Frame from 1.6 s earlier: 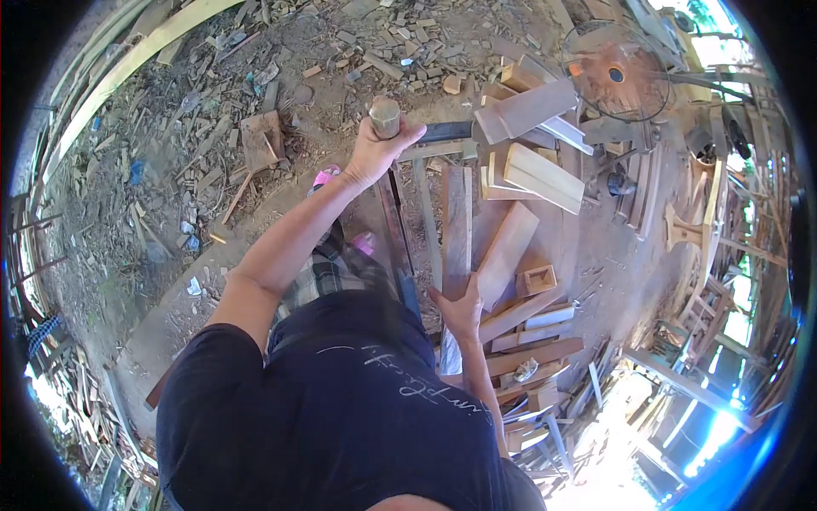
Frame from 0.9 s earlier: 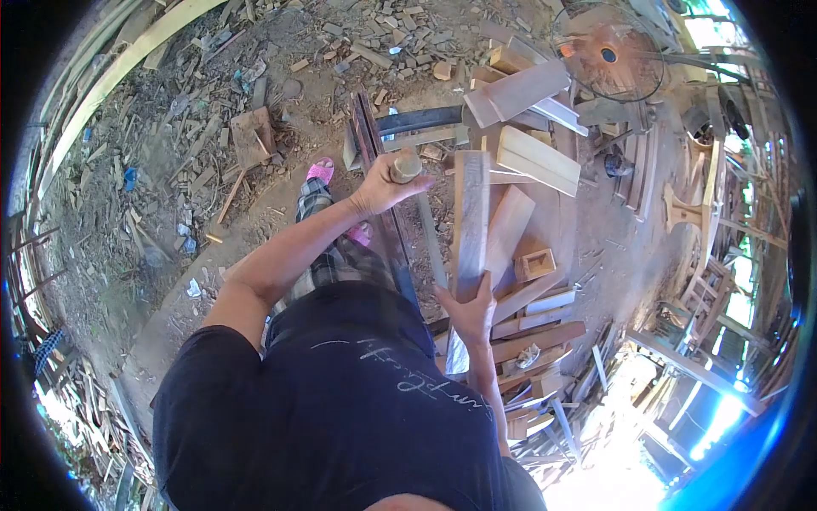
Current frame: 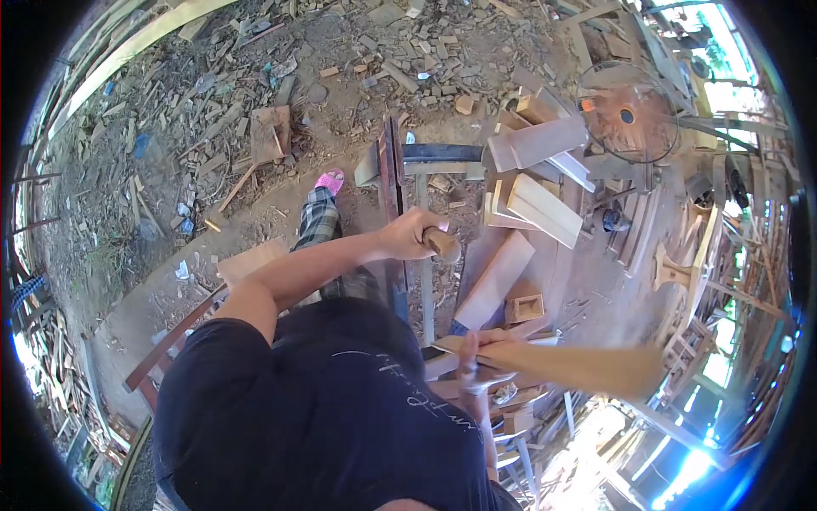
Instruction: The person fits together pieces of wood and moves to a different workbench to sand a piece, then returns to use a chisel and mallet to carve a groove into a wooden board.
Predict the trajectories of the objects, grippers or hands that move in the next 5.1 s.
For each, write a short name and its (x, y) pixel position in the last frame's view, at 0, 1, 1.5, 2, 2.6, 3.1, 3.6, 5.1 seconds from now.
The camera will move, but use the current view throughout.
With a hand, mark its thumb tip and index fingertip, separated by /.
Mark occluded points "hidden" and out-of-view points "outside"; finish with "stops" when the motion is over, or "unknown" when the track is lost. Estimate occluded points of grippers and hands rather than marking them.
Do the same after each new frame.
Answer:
wooden mallet: (442, 244) (439, 222) (436, 164) (433, 185) (428, 158) (425, 140) (420, 193) (449, 244)
long light wooden beam: (543, 364) (553, 375) (468, 273) (554, 315) (463, 252) (499, 274) (490, 295) (479, 293)
left hand: (437, 251)/(434, 241) (447, 227)/(439, 222) (449, 197)/(444, 194) (449, 198)/(438, 195) (446, 180)/(445, 173) (447, 171)/(430, 169) (446, 217)/(429, 215) (444, 249)/(447, 235)
right hand: (456, 332)/(492, 326) (463, 325)/(500, 314) (441, 305)/(471, 300) (472, 313)/(509, 305) (435, 285)/(469, 274) (454, 301)/(487, 290) (445, 324)/(475, 316) (436, 326)/(470, 317)

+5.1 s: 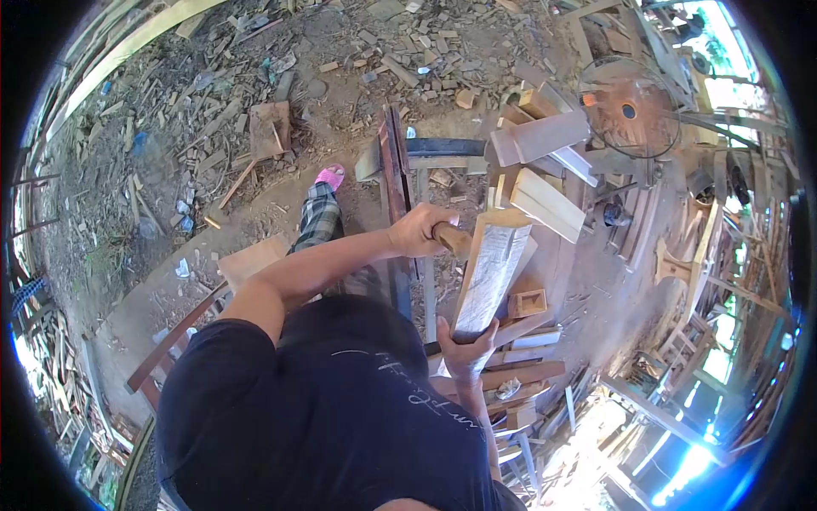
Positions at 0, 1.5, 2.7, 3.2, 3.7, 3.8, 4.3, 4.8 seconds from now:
wooden mallet: (453, 239) (451, 248) (453, 222) (438, 149) (401, 140) (385, 136) (318, 111) (299, 102)
long light wooden beam: (484, 289) (537, 382) (543, 319) (491, 264) (472, 262) (473, 265) (474, 270) (509, 260)
left hand: (449, 244)/(451, 230) (439, 248)/(441, 234) (446, 226)/(439, 217) (450, 171)/(440, 171) (419, 163)/(410, 166) (406, 160)/(397, 163) (348, 127)/(335, 132) (308, 122)/(300, 124)
right hand: (441, 321)/(475, 312) (452, 333)/(486, 319) (457, 312)/(499, 302) (448, 296)/(486, 288) (432, 297)/(471, 290) (432, 298)/(471, 289) (438, 298)/(472, 295) (504, 259)/(534, 281)

